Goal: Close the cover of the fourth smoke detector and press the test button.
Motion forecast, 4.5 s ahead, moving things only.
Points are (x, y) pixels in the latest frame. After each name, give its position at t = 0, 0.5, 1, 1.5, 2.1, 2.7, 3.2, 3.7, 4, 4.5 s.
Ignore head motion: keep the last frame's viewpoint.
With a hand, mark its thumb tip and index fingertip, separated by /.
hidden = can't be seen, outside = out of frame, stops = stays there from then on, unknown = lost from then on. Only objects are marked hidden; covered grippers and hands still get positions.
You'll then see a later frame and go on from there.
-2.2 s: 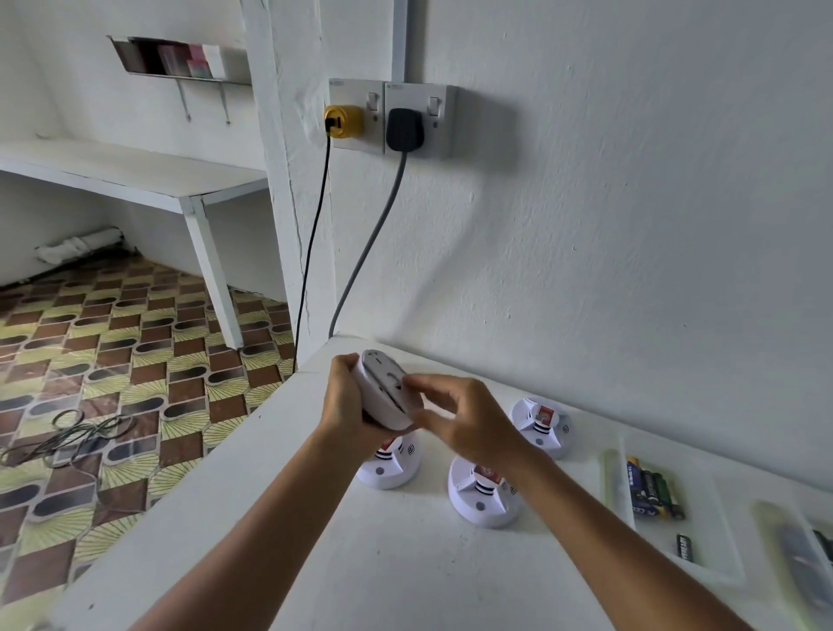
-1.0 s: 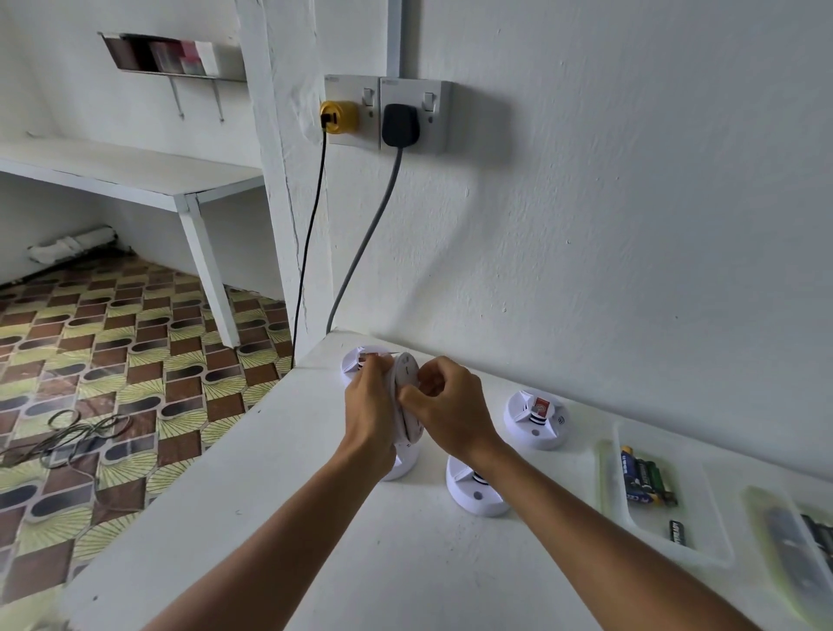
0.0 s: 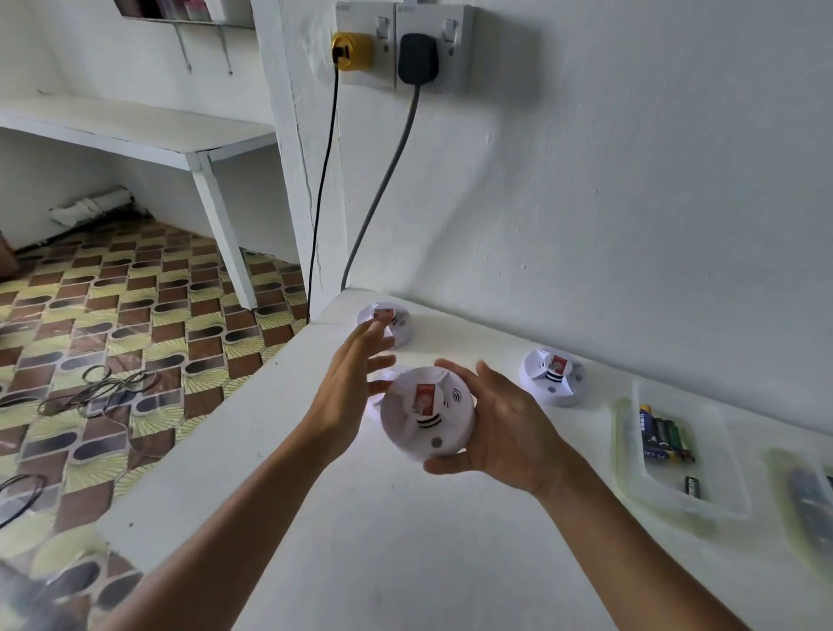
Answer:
white round smoke detector: (427, 412) (406, 477) stops
left hand: (381, 323)/(397, 315) (374, 478)/(376, 448) (369, 483)/(375, 455) stops
right hand: (463, 362)/(423, 366) (417, 509)/(406, 431) (409, 525)/(414, 437) (405, 519)/(410, 433) (407, 519)/(412, 434) (411, 520)/(413, 435) (415, 521)/(413, 435) (430, 466)/(410, 434) (455, 442)/(408, 435) (448, 446)/(409, 433)

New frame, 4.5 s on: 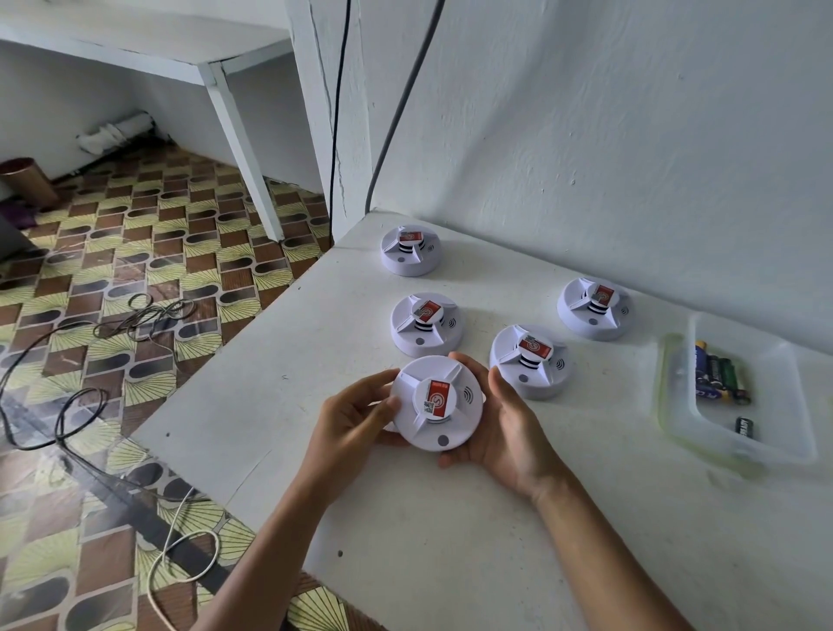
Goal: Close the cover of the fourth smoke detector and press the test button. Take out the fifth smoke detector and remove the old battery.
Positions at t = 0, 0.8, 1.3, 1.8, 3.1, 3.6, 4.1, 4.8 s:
white round smoke detector: (437, 402) (437, 402) (437, 403) (436, 402) (451, 376) (494, 261) (488, 274) (485, 273)
left hand: (391, 401)/(397, 375) (394, 400)/(398, 376) (395, 401)/(400, 376) (395, 398)/(398, 374) (413, 357)/(425, 342) (469, 241)/(476, 235) (423, 264)/(428, 241) (595, 308)/(600, 285)
right hand: (481, 370)/(438, 357) (479, 370)/(439, 356) (480, 369)/(440, 356) (478, 372)/(440, 356) (460, 366)/(459, 336) (476, 284)/(502, 232) (467, 293)/(492, 256) (606, 235)/(624, 220)

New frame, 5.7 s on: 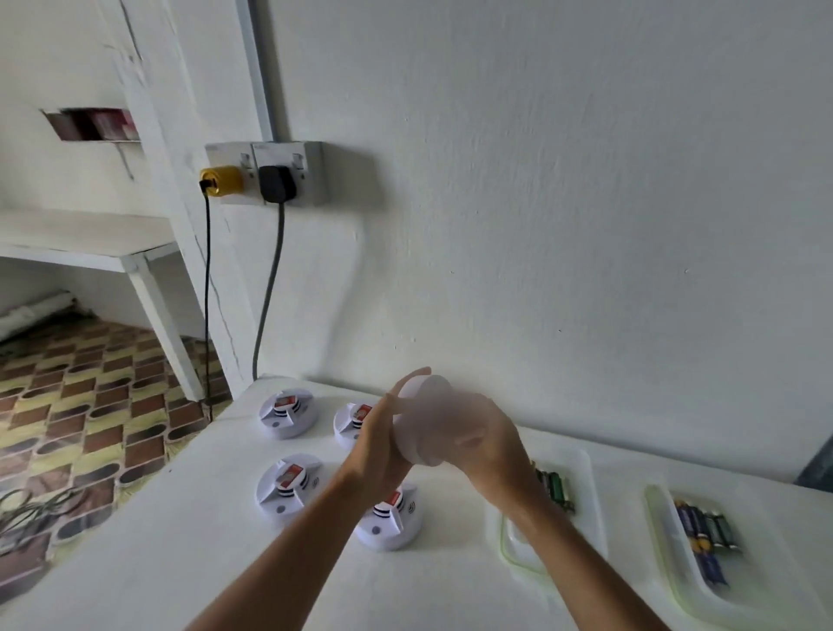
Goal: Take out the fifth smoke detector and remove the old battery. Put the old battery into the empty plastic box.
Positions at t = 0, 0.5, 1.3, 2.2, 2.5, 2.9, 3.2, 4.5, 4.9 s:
white round smoke detector: (423, 419) (412, 437) (342, 416) (674, 467) (709, 471) (710, 481) (696, 477) (653, 473) (642, 465)
white detector back cover: (436, 420) (428, 437) (427, 443) (407, 440) stops
blue and yellow AA battery: hidden hidden (356, 432) (701, 493) (732, 496) (699, 497) (694, 493) hidden hidden
blue and yellow AA battery: hidden hidden (351, 421) (708, 482) (743, 486) (742, 496) (731, 495) (685, 487) (693, 484)
left hand: (420, 408)/(440, 377) (406, 409)/(437, 413) (331, 393)/(356, 393) (668, 447)/(687, 441) (707, 432)/(716, 432) (732, 454)/(711, 431) (721, 453)/(695, 424) (654, 438)/(667, 441) (638, 423)/(652, 438)
right hand: (420, 445)/(443, 408) (411, 460)/(438, 419) (433, 435)/(436, 417) (722, 498)/(708, 484) (721, 491)/(720, 483) (706, 501)/(722, 501) (716, 490)/(724, 480) (674, 495)/(664, 472) (694, 502)/(664, 477)

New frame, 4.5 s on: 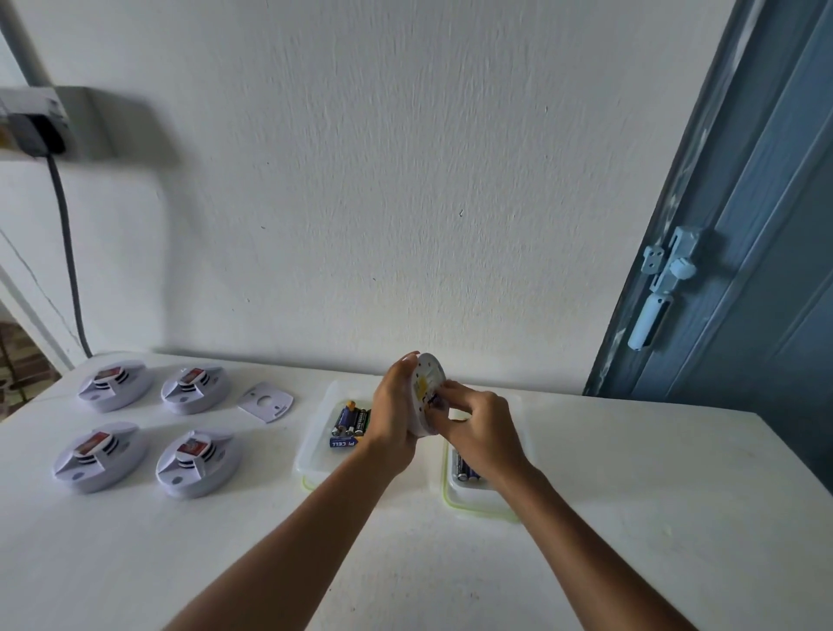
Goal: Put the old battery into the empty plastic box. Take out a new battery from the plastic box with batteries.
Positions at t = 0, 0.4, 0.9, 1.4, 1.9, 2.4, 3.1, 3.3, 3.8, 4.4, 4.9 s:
white round smoke detector: (423, 394) (418, 389) (414, 398) (412, 400) (306, 382) (290, 384) (287, 365) (283, 362) (285, 359) (279, 392) (275, 387)
blue and yellow AA battery: (433, 401) (429, 396) (493, 443) (494, 471) stops
blue and yellow AA battery: (345, 416) (345, 416) (345, 416) (345, 416) (345, 416) (343, 420) (309, 377) (304, 377) (298, 391) (290, 407) (287, 405)
blue and yellow AA battery: (345, 442) (345, 442) (345, 442) (345, 442) (345, 442) (345, 442) (345, 442) (345, 442) (342, 443) (339, 444) (290, 394)
left hand: (418, 363)/(437, 366) (407, 352)/(429, 365) (403, 362)/(422, 371) (400, 364)/(420, 371) (288, 348)/(317, 354) (274, 350)/(302, 357) (261, 332)/(304, 337) (257, 332)/(300, 335) (258, 330)/(300, 334) (259, 361)/(291, 364) (256, 357)/(288, 364)
right hand: (428, 409)/(425, 392) (428, 411)/(419, 395) (481, 418)/(489, 423) (480, 434)/(497, 422) (379, 410)/(363, 408) (344, 420)/(342, 396) (316, 365)/(319, 344) (317, 368)/(312, 349) (314, 403)/(287, 353) (352, 432)/(352, 428) (292, 394)/(300, 392)

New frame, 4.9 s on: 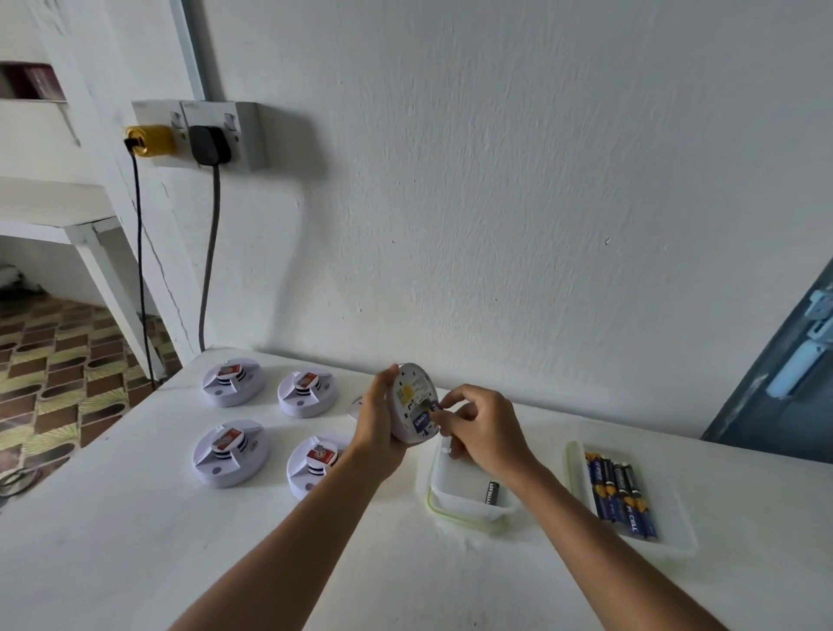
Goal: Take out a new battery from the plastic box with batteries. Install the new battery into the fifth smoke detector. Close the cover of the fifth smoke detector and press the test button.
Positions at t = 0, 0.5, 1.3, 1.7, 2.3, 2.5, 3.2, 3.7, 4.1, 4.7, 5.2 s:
white round smoke detector: (413, 403) (420, 398) (429, 396) (424, 397) (421, 401) (422, 403) (378, 417) (270, 378) stops
white detector back cover: (355, 407) (355, 407) hidden hidden hidden hidden hidden (380, 405) (383, 409) (321, 375) (311, 376)
blue and yellow AA battery: (423, 423) (428, 422) (438, 419) (430, 424) (423, 428) (423, 430) (389, 441) (281, 392) (277, 387) hidden hidden
blue and yellow AA battery: (435, 414) (429, 408) (434, 407) (426, 410) (424, 413) (424, 415) (386, 428) (276, 382) (273, 379) hidden hidden
left hand: (396, 371)/(424, 382) (405, 363)/(433, 375) (408, 355)/(448, 371) (404, 352)/(448, 372) (398, 356)/(444, 376) (398, 357)/(445, 378) (353, 374)/(395, 390) (251, 353)/(284, 358) (261, 348)/(287, 358) (274, 347)/(303, 356) (268, 348)/(297, 358)
right hand: (435, 413)/(442, 412) (422, 410)/(428, 396) (433, 381)/(443, 352) (434, 397)/(436, 357) (426, 425)/(431, 361) (428, 421)/(432, 364) (416, 382)/(406, 378) (375, 408)/(374, 395) (358, 411)/(375, 403) (275, 372)/(294, 368) (245, 372)/(278, 362)

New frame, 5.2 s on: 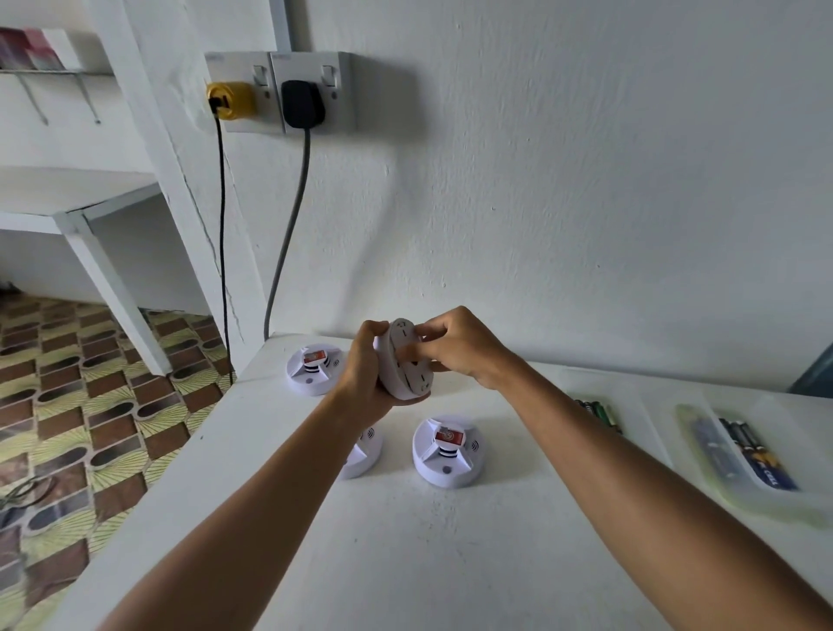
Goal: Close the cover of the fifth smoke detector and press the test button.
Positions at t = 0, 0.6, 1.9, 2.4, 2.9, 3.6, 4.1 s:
white round smoke detector: (400, 360) (400, 356) (381, 510) stops
left hand: (390, 329)/(419, 339) (386, 325)/(417, 336) (343, 508)/(356, 479) (340, 510)/(354, 485) stops
right hand: (392, 356)/(399, 344) (397, 345)/(408, 355) (393, 554)/(381, 469) (391, 562)/(380, 475) (387, 563)/(380, 475) (391, 558)/(382, 475) (392, 559)/(382, 476)

